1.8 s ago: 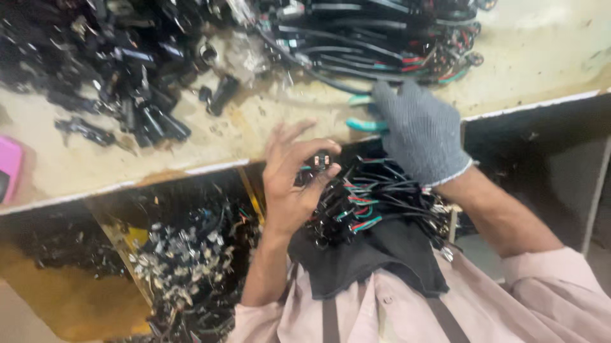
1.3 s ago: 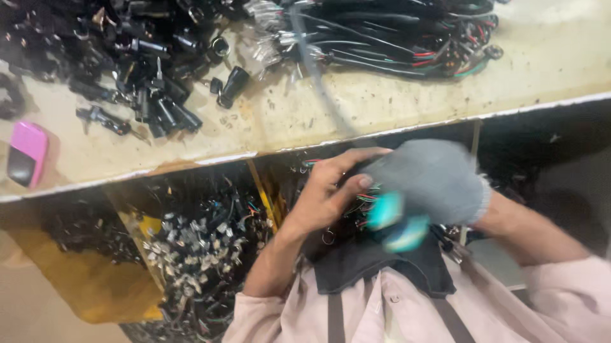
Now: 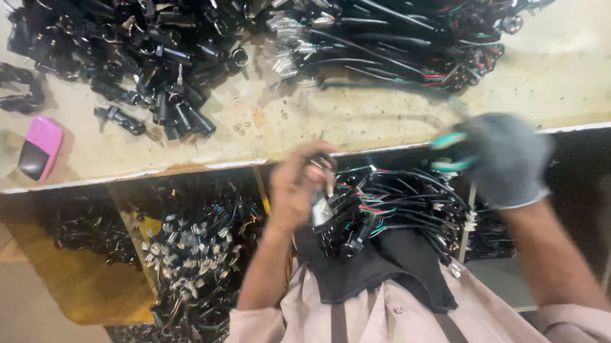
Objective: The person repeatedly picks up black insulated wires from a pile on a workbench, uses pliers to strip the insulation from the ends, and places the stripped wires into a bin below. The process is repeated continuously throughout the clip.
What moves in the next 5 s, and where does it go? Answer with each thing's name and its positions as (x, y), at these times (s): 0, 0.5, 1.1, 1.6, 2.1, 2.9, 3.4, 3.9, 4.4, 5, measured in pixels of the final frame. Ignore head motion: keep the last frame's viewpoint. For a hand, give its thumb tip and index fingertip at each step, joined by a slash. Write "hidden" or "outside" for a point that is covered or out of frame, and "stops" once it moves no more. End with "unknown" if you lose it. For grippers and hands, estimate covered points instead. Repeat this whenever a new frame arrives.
teal-handled pliers: (452, 152) (387, 253) (552, 154) (410, 161) (451, 127) (561, 180) (347, 55) (442, 127) (454, 124) (385, 233)
black ignition lock barrel: (318, 171) (360, 196) (388, 214) hidden hidden hidden hidden hidden hidden hidden
black cable with colored leads: (382, 87) (303, 160) (341, 191) hidden hidden hidden hidden hidden hidden hidden
black ignition lock barrel: hidden hidden hidden hidden (328, 197) (364, 198) hidden hidden hidden hidden
black cable with colored leads: hidden hidden hidden hidden (378, 98) (339, 124) hidden hidden hidden hidden
black cable with colored leads: hidden hidden hidden (344, 78) (357, 84) (357, 84) (364, 80) (368, 78) (386, 87) (314, 136)
black ignition lock barrel: hidden hidden hidden hidden hidden hidden hidden hidden (231, 111) (362, 180)
left hand: (318, 169)/(325, 150) (375, 193)/(387, 176) (401, 232)/(403, 180) (209, 86)/(209, 80) (360, 225)/(351, 173) (374, 206)/(372, 180) (376, 234)/(410, 190) (204, 47)/(213, 26) (229, 87)/(234, 94) (379, 183)/(382, 165)
right hand: (459, 129)/(460, 127) (396, 220)/(390, 207) (455, 178)/(449, 147) (422, 132)/(421, 130) (436, 119)/(445, 108) (452, 200)/(438, 176) (336, 49)/(338, 28) (446, 126)/(437, 90) (455, 139)/(454, 112) (393, 191)/(389, 183)

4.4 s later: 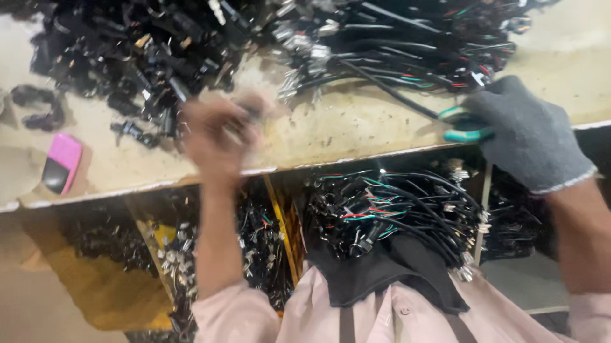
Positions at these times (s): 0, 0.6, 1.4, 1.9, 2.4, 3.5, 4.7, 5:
teal-handled pliers: (463, 125) (396, 238) (365, 13) (371, 80) (450, 108) (428, 223) (582, 187) (461, 93)
black cable with colored leads: (391, 91) (321, 144) hidden hidden hidden hidden hidden hidden
black ignition lock barrel: (239, 122) (371, 185) hidden hidden hidden hidden hidden hidden
black ignition lock barrel: hidden hidden hidden (222, 93) (288, 153) (383, 180) hidden hidden
black cable with colored leads: hidden hidden hidden hidden (386, 103) (383, 141) hidden hidden
black ignition lock barrel: hidden hidden hidden hidden hidden hidden (387, 211) (357, 237)
black cable with colored leads: hidden hidden hidden hidden hidden hidden (358, 162) (453, 247)
left hand: (236, 100)/(241, 106) (388, 188)/(391, 170) (340, 212)/(351, 180) (232, 87)/(216, 79) (254, 146)/(288, 137) (390, 193)/(392, 166) (404, 220)/(406, 193) (358, 233)/(358, 189)
right hand: (465, 140)/(463, 113) (402, 195)/(398, 187) (387, 8)/outside (390, 56)/(393, 48) (466, 110)/(469, 83) (420, 191)/(410, 181) (506, 195)/(507, 194) (450, 98)/(475, 79)

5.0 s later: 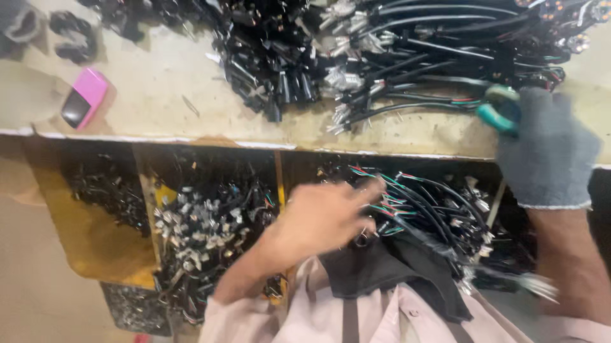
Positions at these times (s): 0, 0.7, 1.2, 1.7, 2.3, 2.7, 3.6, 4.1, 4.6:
teal-handled pliers: (499, 109) (522, 137) (436, 232) (563, 132) (448, 168) (536, 126) (548, 144) (481, 151) (463, 268)
black ignition lock barrel: hidden (262, 109) (402, 192) (421, 218) (357, 245) (357, 245) hidden hidden hidden
black cable with colored leads: hidden (448, 83) (409, 134) (410, 141) (424, 258) (424, 258) (424, 258) (424, 258) hidden
black cable with colored leads: hidden hidden hidden hidden (432, 88) (437, 86) (386, 149) hidden hidden
black ignition lock barrel: hidden hidden hidden hidden hidden hidden (313, 89) (308, 100) (417, 194)
black cable with colored leads: hidden hidden hidden hidden hidden hidden hidden (434, 98) (425, 146)
left hand: (364, 228)/(374, 185) (270, 141)/(256, 107) (406, 204)/(413, 179) (426, 237)/(426, 185) (294, 122)/(320, 92) (329, 136)/(337, 102) (388, 222)/(433, 196) (310, 106)/(312, 82) (407, 193)/(423, 182)
right hand: (486, 112)/(518, 97) (519, 125)/(527, 118) (421, 213)/(417, 200) (520, 158)/(512, 157) (453, 159)/(461, 143) (478, 137)/(485, 133) (472, 129)/(487, 121) (479, 162)/(499, 145) (435, 213)/(433, 199)

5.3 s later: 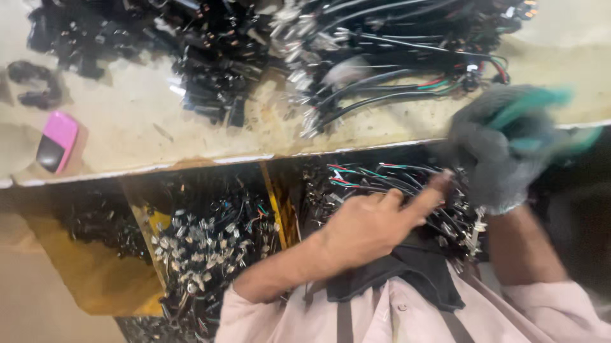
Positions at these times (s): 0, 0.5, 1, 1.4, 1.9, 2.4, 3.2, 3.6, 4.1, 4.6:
teal-handled pliers: (539, 122) (456, 103) (487, 119) (411, 151) (424, 199) (392, 217) (439, 122) (439, 104) (436, 141) (408, 226)
black ignition lock barrel: hidden hidden (336, 184) (354, 167) (368, 177) (369, 173) hidden hidden hidden hidden
black cable with colored leads: hidden (380, 101) (392, 126) (347, 139) (318, 125) (323, 140) hidden hidden hidden hidden
black ignition lock barrel: hidden hidden hidden hidden hidden hidden hidden hidden (351, 155) (373, 183)
black cable with colored leads: hidden hidden (389, 91) (389, 91) (389, 91) (389, 91) (389, 91) (384, 91) (377, 109) (364, 118)
left hand: (410, 221)/(427, 176) (250, 78)/(250, 60) (359, 183)/(358, 177) (365, 170)/(368, 149) (382, 173)/(383, 158) (384, 164)/(390, 158) (368, 215)/(395, 174) (275, 81)/(275, 51) (332, 158)/(350, 138) (387, 190)/(395, 159)
right hand: (452, 112)/(462, 110) (468, 113)/(463, 88) (480, 127)/(473, 96) (430, 152)/(419, 126) (402, 192)/(398, 177) (395, 186)/(384, 170) (437, 102)/(439, 82) (448, 115)/(441, 88) (440, 134)/(446, 119) (405, 186)/(402, 183)

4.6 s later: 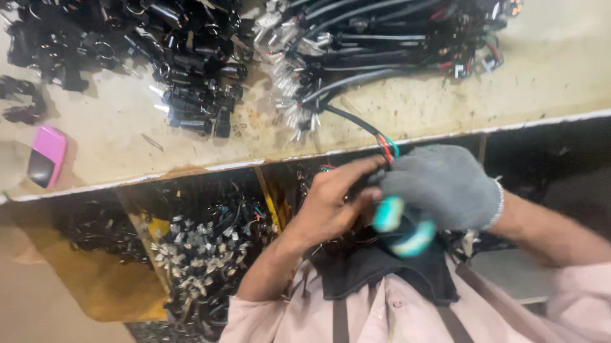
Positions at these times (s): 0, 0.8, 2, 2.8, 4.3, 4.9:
teal-handled pliers: (401, 226) (356, 61) (390, 122) (512, 110) (464, 150) (387, 196)
black ignition lock barrel: (365, 184) (416, 253) hidden hidden hidden hidden
black cable with colored leads: (353, 119) (397, 176) hidden hidden hidden hidden
black ignition lock barrel: hidden hidden (344, 161) (359, 166) hidden hidden
black cable with colored leads: hidden hidden (402, 53) (370, 78) hidden hidden
black ignition lock barrel: hidden hidden hidden hidden (362, 175) (349, 185)
black cable with colored leads: hidden hidden hidden hidden (378, 109) (318, 122)
left hand: (379, 191)/(385, 159) (431, 254)/(456, 199) (344, 171)/(357, 151) (374, 174)/(370, 154) (371, 198)/(374, 168) (364, 191)/(367, 163)
right hand: (397, 186)/(393, 182) (332, 54)/(336, 38) (407, 118)/(408, 98) (423, 118)/(415, 128) (417, 165)/(426, 155) (381, 210)/(381, 186)

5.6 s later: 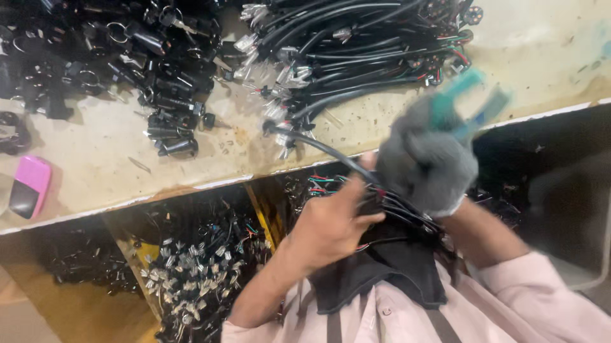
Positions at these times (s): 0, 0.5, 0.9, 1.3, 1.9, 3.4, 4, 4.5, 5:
teal-handled pliers: (468, 105) (483, 44) (453, 127) (408, 132) (401, 224) (413, 128) (399, 231) (522, 172) (409, 89)
black ignition lock barrel: (178, 147) (171, 138) (201, 144) (295, 180) (338, 193) hidden hidden hidden hidden
black cable with colored leads: hidden hidden (359, 97) (359, 96) (299, 156) hidden hidden hidden hidden
black ignition lock barrel: hidden hidden hidden hidden hidden (227, 104) (340, 192) (357, 194) hidden
black cable with colored leads: hidden hidden hidden hidden hidden (366, 81) (311, 131) (321, 127) hidden
left hand: (372, 216)/(369, 176) (212, 139)/(182, 106) (212, 152)/(206, 127) (301, 192)/(310, 162) (355, 191)/(362, 175) (236, 106)/(224, 88) (360, 198)/(365, 168) (372, 205)/(362, 179) (343, 222)/(368, 182)
right hand: (419, 138)/(420, 133) (458, 56)/(454, 36) (416, 126)/(428, 96) (411, 125)/(419, 118) (376, 208)/(374, 201) (430, 128)/(431, 117) (387, 209)/(379, 199) (404, 186)/(410, 181) (419, 81)/(410, 65)

